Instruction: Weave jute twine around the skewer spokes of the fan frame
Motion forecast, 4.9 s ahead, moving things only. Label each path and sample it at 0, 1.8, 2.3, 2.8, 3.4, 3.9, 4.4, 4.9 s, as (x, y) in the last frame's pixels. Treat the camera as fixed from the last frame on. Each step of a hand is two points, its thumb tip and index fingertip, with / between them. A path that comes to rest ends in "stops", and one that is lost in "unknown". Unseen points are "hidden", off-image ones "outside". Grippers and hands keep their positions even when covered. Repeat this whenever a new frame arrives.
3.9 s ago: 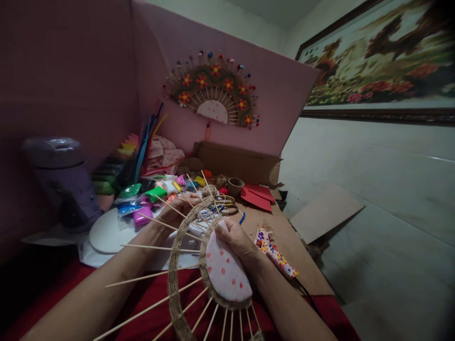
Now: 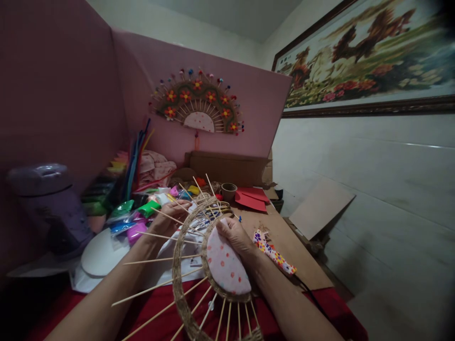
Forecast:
skewer fan frame with dotted fabric center: (208, 262) (210, 257) (210, 258) (210, 257) (208, 259) (208, 259) (210, 257) (213, 253)
jute twine strand: (191, 206) (171, 195) (168, 195) (193, 212) (197, 208) (205, 203) (192, 203) (185, 195)
left hand: (190, 206)/(189, 205) (169, 191)/(168, 195) (165, 189)/(158, 198) (189, 207)/(190, 210) (198, 212)/(199, 211) (197, 212)/(207, 205) (191, 202)/(189, 203) (181, 197)/(182, 198)
right hand: (217, 222)/(220, 229) (220, 216)/(224, 227) (219, 217)/(224, 227) (218, 217)/(222, 226) (215, 219)/(220, 227) (214, 219)/(218, 226) (218, 216)/(223, 225) (223, 212)/(228, 222)

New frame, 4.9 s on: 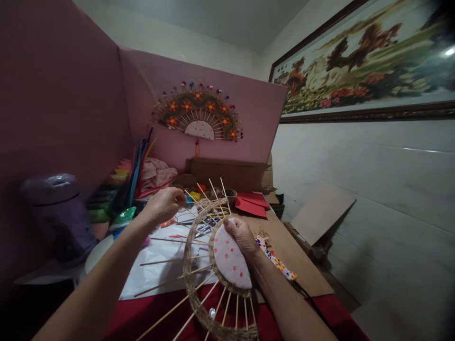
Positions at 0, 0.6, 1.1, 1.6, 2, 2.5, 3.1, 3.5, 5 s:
skewer fan frame with dotted fabric center: (215, 260) (219, 253) (220, 250) (219, 250) (219, 252) (222, 252) (222, 252) (222, 251) (224, 248)
jute twine strand: (187, 202) (185, 193) (193, 214) (195, 218) (192, 215) (187, 210) (180, 202) (181, 205) (195, 226)
left hand: (183, 203)/(184, 205) (186, 193)/(176, 197) (195, 217)/(190, 219) (197, 220)/(191, 224) (193, 217)/(187, 220) (185, 211)/(186, 214) (180, 197)/(173, 205) (180, 202)/(172, 208) (193, 229)/(196, 230)
right hand: (224, 219)/(229, 229) (230, 215)/(233, 225) (232, 213)/(236, 223) (231, 213)/(234, 224) (231, 214)/(234, 224) (234, 212)/(237, 223) (234, 212)/(238, 224) stops

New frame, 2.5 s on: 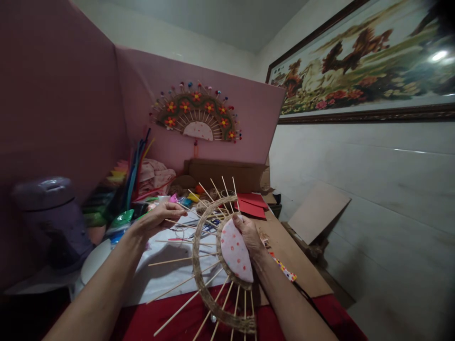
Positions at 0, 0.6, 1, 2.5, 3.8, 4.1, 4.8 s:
skewer fan frame with dotted fabric center: (222, 255) (222, 255) (223, 253) (224, 251) (231, 243) stops
jute twine strand: (186, 213) (179, 204) (181, 208) (195, 229) (182, 214) (177, 208) (182, 217)
left hand: (185, 214)/(185, 217) (179, 199)/(172, 208) (179, 205)/(171, 211) (192, 232)/(195, 232) (180, 212)/(177, 219) (175, 206)/(165, 213) (177, 218)/(180, 220)
right hand: (234, 214)/(237, 225) (234, 214)/(238, 226) (234, 214)/(237, 225) (237, 213)/(240, 223) (245, 209)/(248, 219) stops

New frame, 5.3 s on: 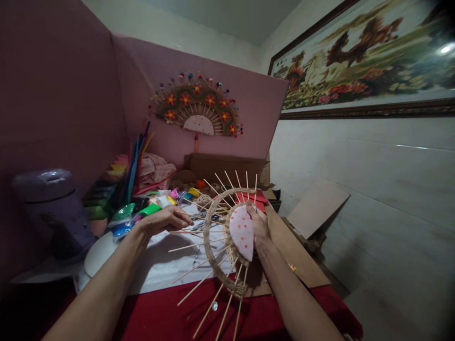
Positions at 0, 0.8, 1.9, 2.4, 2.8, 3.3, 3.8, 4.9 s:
skewer fan frame with dotted fabric center: (231, 234) (232, 233) (235, 229) (236, 228) (236, 228) (237, 227) (236, 227) (244, 221)
jute twine strand: (192, 224) (198, 226) (185, 213) (187, 213) (193, 217) (204, 229) (205, 232) (200, 216)
left hand: (187, 227)/(191, 227) (196, 231)/(198, 234) (182, 211)/(179, 220) (182, 215)/(187, 216) (181, 225)/(192, 220) (196, 235)/(204, 235) (201, 238)/(207, 238) (193, 220)/(199, 222)
right hand: (247, 201)/(248, 212) (249, 201)/(251, 212) (253, 199)/(255, 211) (255, 199)/(256, 210) (255, 199)/(257, 211) (256, 199)/(257, 210) (257, 199)/(257, 210) (267, 199)/(265, 209)

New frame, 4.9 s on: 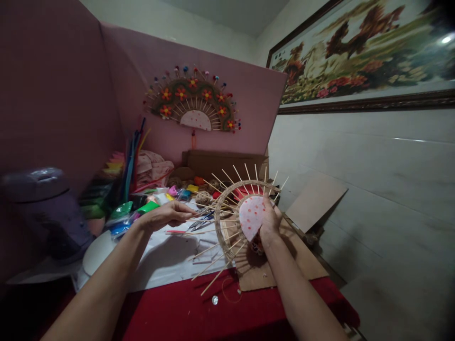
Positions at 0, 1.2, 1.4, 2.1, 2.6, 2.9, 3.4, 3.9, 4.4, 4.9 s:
skewer fan frame with dotted fabric center: (243, 217) (247, 215) (247, 215) (247, 216) (247, 215) (252, 212) (256, 208) stops
jute twine strand: (198, 213) (207, 226) (209, 229) (213, 234) (213, 232) (213, 227) (203, 222) (206, 225) (219, 236) (228, 243)
left hand: (192, 217)/(198, 218) (197, 231)/(206, 230) (199, 234)/(209, 232) (204, 239)/(214, 237) (205, 238)/(214, 237) (204, 232)/(213, 231) (197, 225)/(201, 226) (198, 229)/(206, 228) (214, 240)/(218, 241) (222, 247)/(227, 247)
right hand: (266, 194)/(264, 204) (273, 194)/(269, 204) (272, 194)/(269, 204) (273, 194)/(268, 203) (275, 193)/(271, 204) (278, 193)/(274, 203) (284, 195)/(279, 202) (286, 197)/(280, 204) (283, 196)/(275, 203) (283, 197)/(275, 202)

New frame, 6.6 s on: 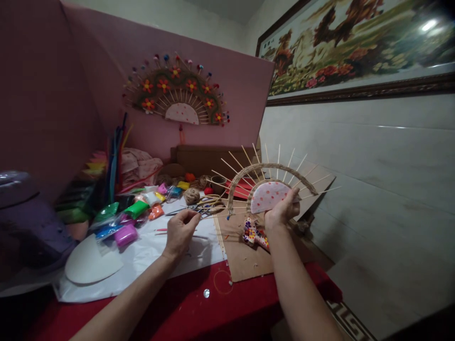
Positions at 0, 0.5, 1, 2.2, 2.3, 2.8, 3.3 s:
skewer fan frame with dotted fabric center: (267, 189) (261, 191) (260, 192) (247, 200) stops
jute twine strand: (201, 216) (219, 230) (223, 227) (215, 219) (212, 219) (194, 209) (189, 203)
left hand: (201, 214)/(200, 218) (217, 232)/(221, 235) (217, 233)/(225, 232) (209, 225)/(218, 220) (209, 222)/(216, 217) (197, 211)/(195, 215) (187, 205)/(188, 207)
right hand: (296, 189)/(288, 194) (290, 190)/(282, 194) (290, 192)/(280, 195) (274, 192)/(261, 195) stops

